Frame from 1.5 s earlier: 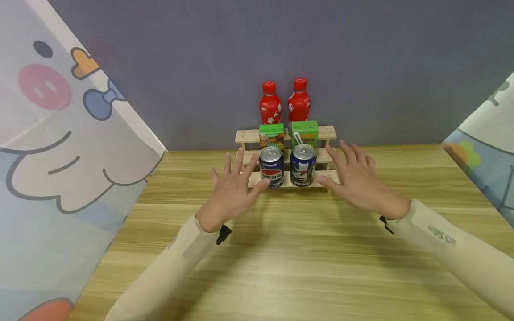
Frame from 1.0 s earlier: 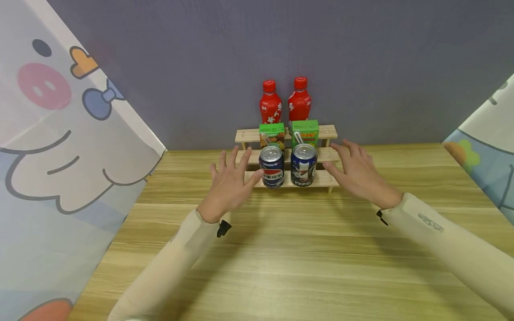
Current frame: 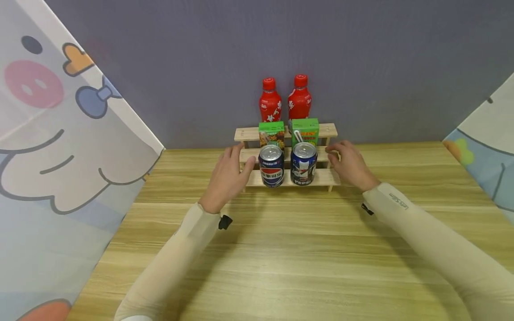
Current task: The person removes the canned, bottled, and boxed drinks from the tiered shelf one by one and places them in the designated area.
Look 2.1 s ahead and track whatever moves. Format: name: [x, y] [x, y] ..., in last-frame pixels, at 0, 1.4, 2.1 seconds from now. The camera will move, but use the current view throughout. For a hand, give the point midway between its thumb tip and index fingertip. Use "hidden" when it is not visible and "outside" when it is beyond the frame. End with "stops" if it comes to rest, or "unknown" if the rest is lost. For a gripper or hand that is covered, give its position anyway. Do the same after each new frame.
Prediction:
left hand: [247, 149] [262, 91] [270, 79]

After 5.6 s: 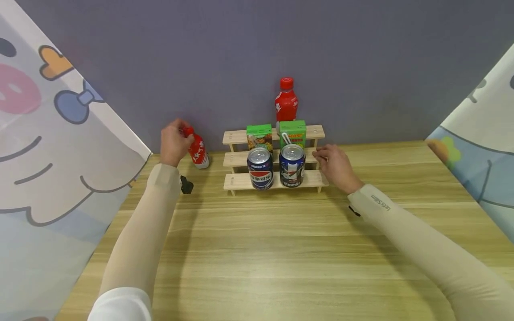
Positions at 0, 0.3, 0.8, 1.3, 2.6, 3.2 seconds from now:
left hand: [184, 131] [184, 130] [184, 129] [192, 119] [244, 88] [273, 83]

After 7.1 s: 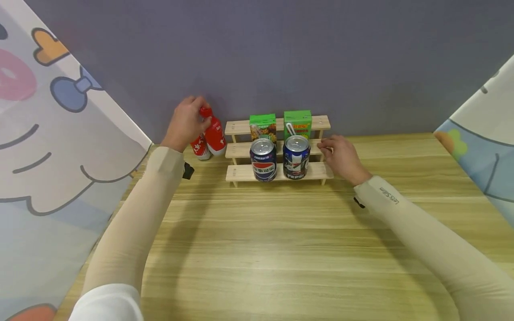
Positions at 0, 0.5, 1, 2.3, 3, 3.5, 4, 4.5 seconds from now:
green juice carton: [263, 128] [263, 128] [263, 128] [263, 128] [263, 128] [263, 128] [262, 128] [244, 128]
left hand: [204, 112] [209, 118] [208, 119] [217, 116] [253, 119] [256, 121] [254, 123] [236, 118]

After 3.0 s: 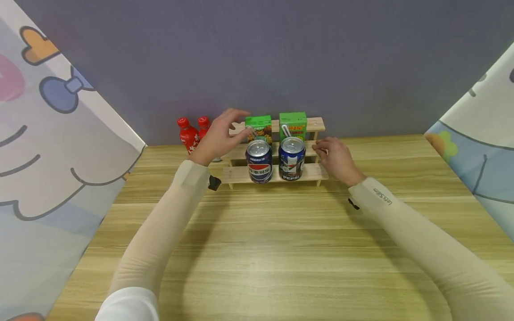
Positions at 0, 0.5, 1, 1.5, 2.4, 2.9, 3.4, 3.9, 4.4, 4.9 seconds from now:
green juice carton: [259, 130] [259, 129] [258, 130] [240, 129] [202, 151] [192, 160] stops
left hand: [249, 121] [252, 122] [249, 125] [232, 120] [185, 144] [175, 154] [172, 155] [170, 154] [171, 153] [173, 148]

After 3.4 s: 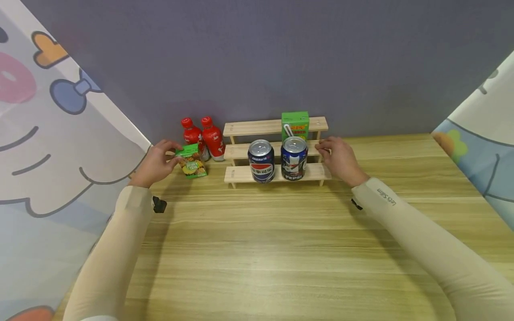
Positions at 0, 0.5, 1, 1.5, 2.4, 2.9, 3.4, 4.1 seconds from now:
left hand: [176, 155] [174, 153] [175, 152] [177, 148] [225, 126] [261, 125] [283, 119] [295, 120]

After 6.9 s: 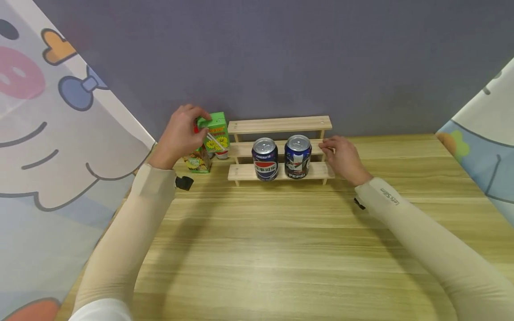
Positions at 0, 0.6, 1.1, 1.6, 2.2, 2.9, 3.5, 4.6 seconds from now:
green juice carton with straw: [215, 133] [211, 146] [217, 151] [218, 154] [216, 155] stops
left hand: [204, 123] [201, 139] [207, 146] [206, 149] [204, 149] [210, 146] [241, 140] [269, 153]

